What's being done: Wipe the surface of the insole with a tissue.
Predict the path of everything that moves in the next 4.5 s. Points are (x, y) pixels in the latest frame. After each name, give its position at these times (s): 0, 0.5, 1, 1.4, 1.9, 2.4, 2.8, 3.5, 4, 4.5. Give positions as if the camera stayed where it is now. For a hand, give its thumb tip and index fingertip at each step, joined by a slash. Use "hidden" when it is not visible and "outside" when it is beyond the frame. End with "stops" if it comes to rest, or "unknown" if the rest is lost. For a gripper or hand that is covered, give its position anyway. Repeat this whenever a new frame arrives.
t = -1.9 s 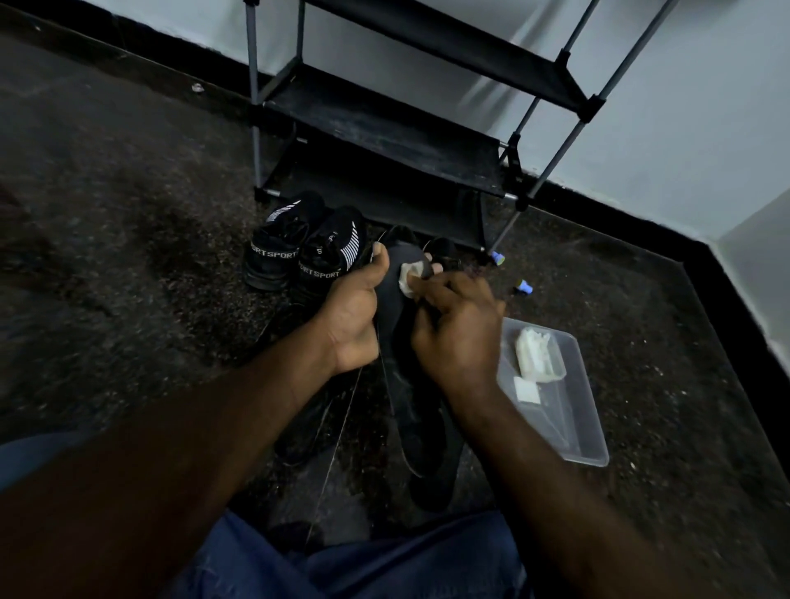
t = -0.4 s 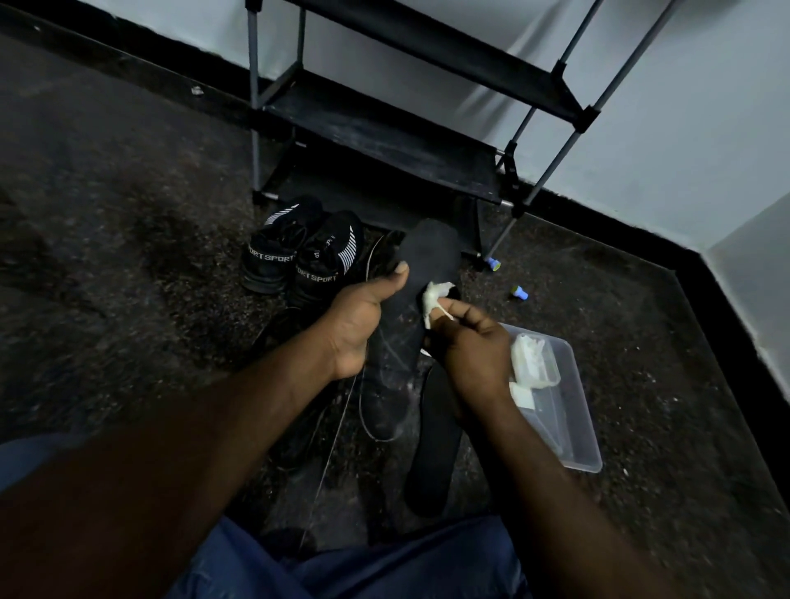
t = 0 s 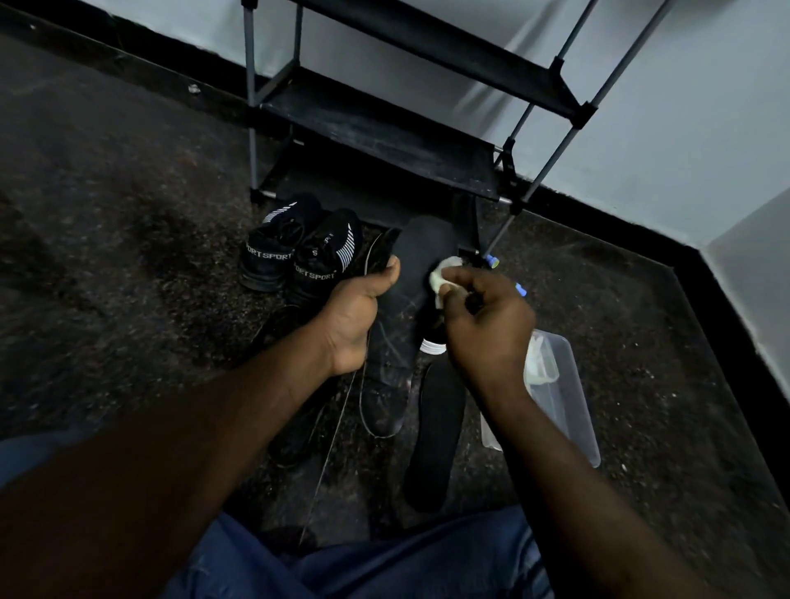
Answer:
black insole: (401, 325) (394, 308) (397, 327) (395, 334) (394, 325) (392, 328) (402, 326) (403, 333) (401, 353) (401, 356)
crumpled white tissue: (443, 275) (410, 321) (435, 294) (426, 286) (398, 307) (399, 294) (419, 298) (449, 294) (447, 297) (440, 289)
left hand: (401, 264)/(430, 280) (379, 254)/(412, 270) (406, 273)/(423, 286) (405, 256)/(421, 279) (390, 255)/(422, 279) (398, 262)/(430, 286) (396, 256)/(430, 277) (416, 274)/(437, 291) (416, 291)/(432, 281) (420, 297)/(438, 287)
right hand: (451, 289)/(442, 274) (414, 341)/(407, 327) (452, 306)/(452, 294) (428, 301)/(424, 294) (411, 321)/(401, 307) (402, 310)/(395, 289) (427, 316)/(416, 298) (453, 292)/(452, 292) (455, 306)/(449, 297) (444, 302)/(441, 294)

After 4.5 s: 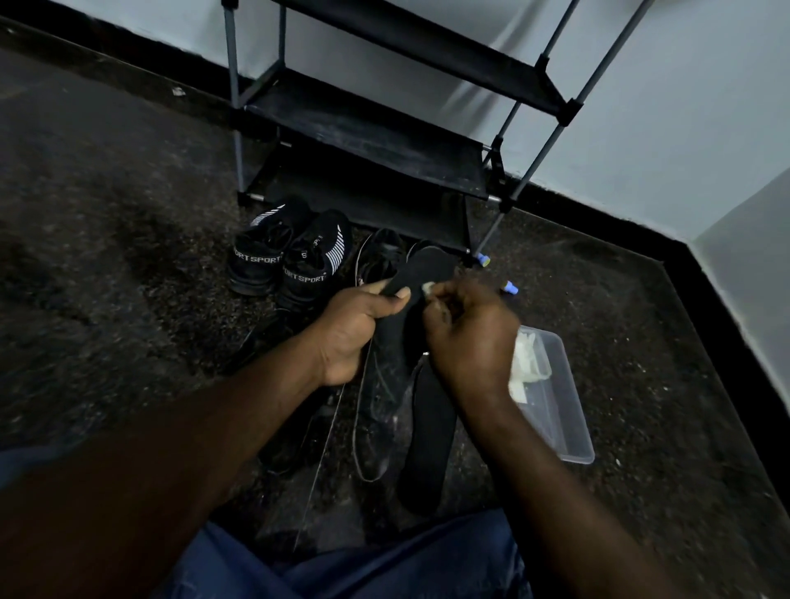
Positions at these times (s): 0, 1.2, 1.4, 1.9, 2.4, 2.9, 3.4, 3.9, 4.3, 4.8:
black insole: (391, 358) (401, 363) (396, 363) (396, 365) (408, 364) (391, 347) (407, 325) (387, 325) (387, 303) (381, 299)
crumpled white tissue: (428, 289) (444, 266) (406, 277) (407, 270) (476, 286) (421, 335) (438, 315) (393, 289) (359, 331) (386, 282)
left hand: (409, 298)/(427, 287) (415, 304)/(427, 292) (404, 320)/(424, 281) (407, 327)/(432, 286) (420, 319)/(437, 291) (396, 285)/(414, 286) (406, 285)/(437, 308) (392, 259)/(432, 297) (355, 249)/(422, 279) (373, 251)/(430, 282)
right hand: (433, 303)/(430, 294) (453, 276)/(449, 266) (417, 285)/(411, 274) (418, 285)/(410, 272) (483, 291)/(478, 280) (423, 334)/(428, 328) (442, 314)/(446, 318) (402, 290)/(393, 284) (364, 349)/(352, 353) (391, 291)/(385, 299)

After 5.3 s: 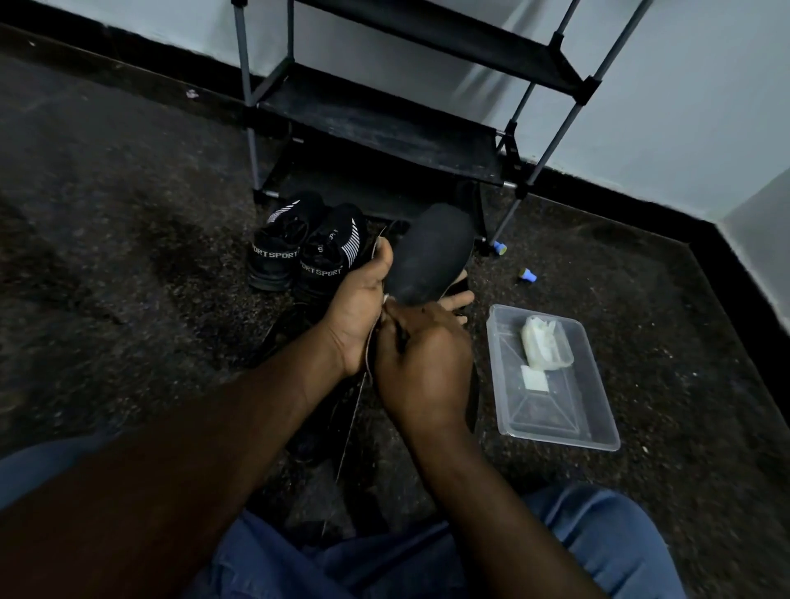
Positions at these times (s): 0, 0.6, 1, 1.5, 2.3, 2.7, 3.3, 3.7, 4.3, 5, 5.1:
black insole: (411, 287) (404, 288) (384, 301) (388, 275) (418, 269) (391, 268) (372, 228) (375, 227) (394, 222) (396, 234) (394, 226)
crumpled white tissue: (386, 301) (368, 330) (362, 335) (353, 341) (382, 299) (358, 339) (371, 318) (392, 316) (397, 304) (387, 294) (392, 300)
left hand: (386, 241)/(439, 267) (380, 235)/(429, 258) (392, 238)/(432, 277) (353, 229)/(409, 239) (404, 251)/(426, 271) (366, 233)/(409, 258) (343, 229)/(390, 235) (361, 232)/(400, 238) (379, 238)/(418, 244) (380, 243)/(437, 245) (379, 237)/(420, 235)
right hand: (390, 317)/(380, 315) (375, 341)/(359, 332) (396, 271)/(385, 281) (361, 337)/(348, 348) (389, 300)/(374, 293) (371, 335)/(355, 320) (384, 331)/(372, 307) (395, 319)/(394, 304) (402, 312)/(397, 296) (390, 304)/(382, 297) (397, 309)/(391, 301)

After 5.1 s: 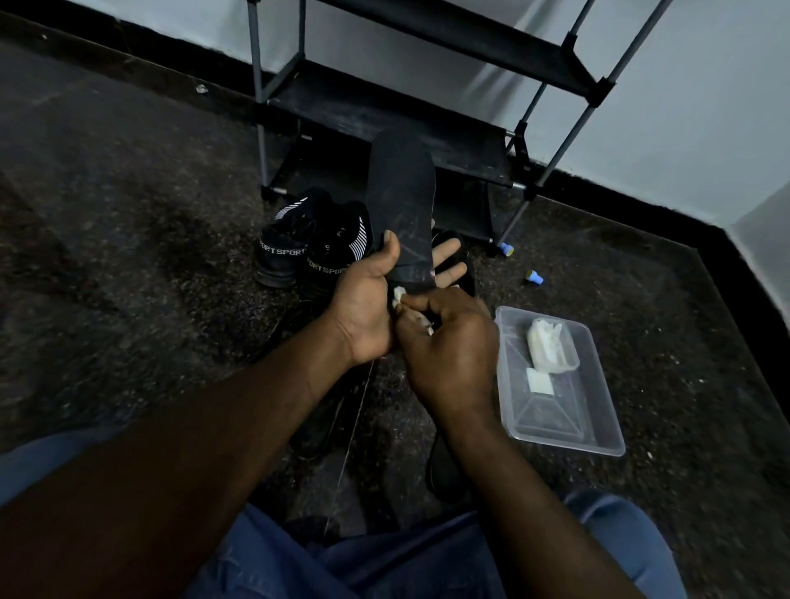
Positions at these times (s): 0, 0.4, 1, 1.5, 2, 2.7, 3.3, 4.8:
black insole: (404, 226) (409, 236) (415, 231) (410, 233) (408, 231) (406, 238) (439, 244) (440, 322)
crumpled white tissue: (401, 300) (398, 305) (421, 308) (421, 297) (448, 289) (419, 301) (467, 270) (458, 264)
left hand: (388, 236)/(430, 235) (395, 244)/(437, 255) (403, 247)/(443, 250) (399, 240)/(437, 242) (391, 233)/(438, 238) (393, 239)/(428, 243) (425, 268)/(447, 270) (440, 322)/(470, 284)
right hand: (406, 309)/(400, 301) (402, 313)/(394, 306) (426, 318)/(419, 308) (426, 304)/(420, 297) (458, 294)/(451, 287) (427, 315)/(423, 306) (475, 276)/(480, 262) (468, 278)/(464, 264)

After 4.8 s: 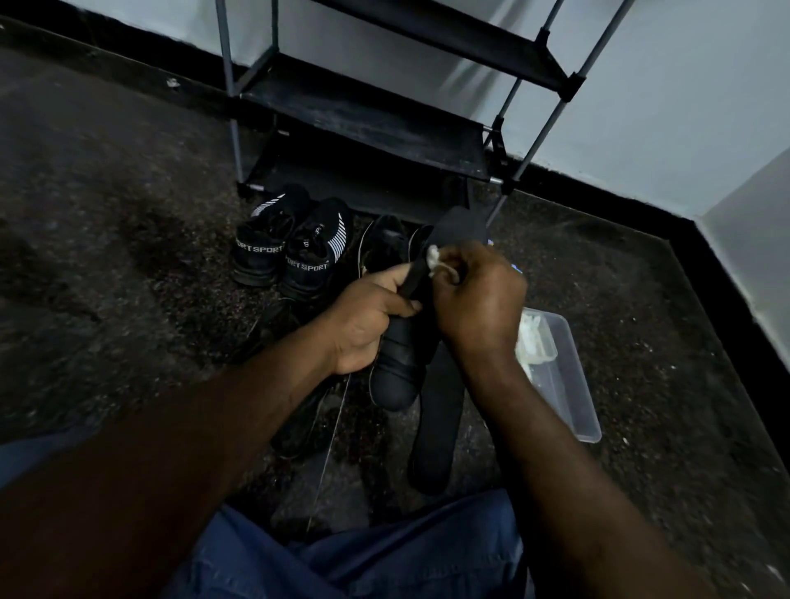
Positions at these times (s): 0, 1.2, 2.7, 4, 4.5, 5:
black insole: (417, 316) (403, 346) (408, 310) (410, 268) (408, 274) (414, 268)
crumpled white tissue: (433, 258) (420, 283) (437, 306) (408, 308) (393, 316) (397, 304)
left hand: (417, 316)/(446, 278) (411, 326)/(434, 278) (416, 278)/(428, 291) (389, 248)/(428, 264) stops
right hand: (443, 272)/(440, 258) (428, 290)/(430, 277) (438, 302)/(445, 303) (411, 319)/(408, 304) (397, 338)/(388, 315) (400, 319)/(391, 310)

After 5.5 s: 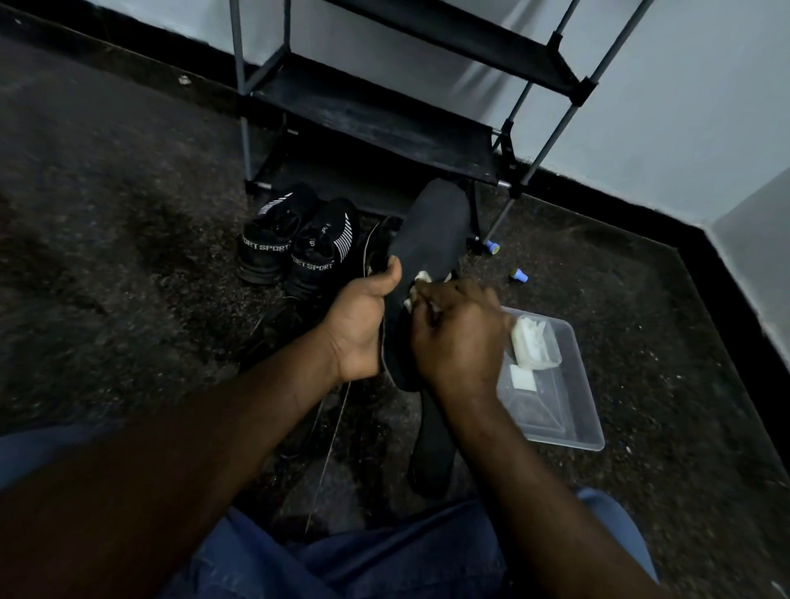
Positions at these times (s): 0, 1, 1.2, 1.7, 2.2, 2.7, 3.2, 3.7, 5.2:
black insole: (413, 274) (405, 286) (417, 286) (412, 275) (409, 287) (399, 268) (407, 274) (408, 305) (416, 318)
crumpled white tissue: (418, 285) (380, 308) (434, 267) (377, 324) (426, 241) (385, 278) (385, 283) (420, 262) (427, 278)
left hand: (401, 259)/(440, 282) (388, 261)/(411, 267) (405, 263)/(428, 269) (398, 255)/(419, 259) (403, 265)/(421, 257) (384, 237)/(421, 259) (390, 241)/(414, 263) (402, 256)/(429, 260) (402, 270)/(410, 269)
right hand: (423, 298)/(420, 297) (385, 332)/(376, 315) (440, 280)/(439, 279) (390, 327)/(377, 318) (435, 252)/(425, 227) (396, 292)/(388, 268) (386, 301)/(379, 277) (420, 273)/(417, 261) (435, 299)/(433, 292)

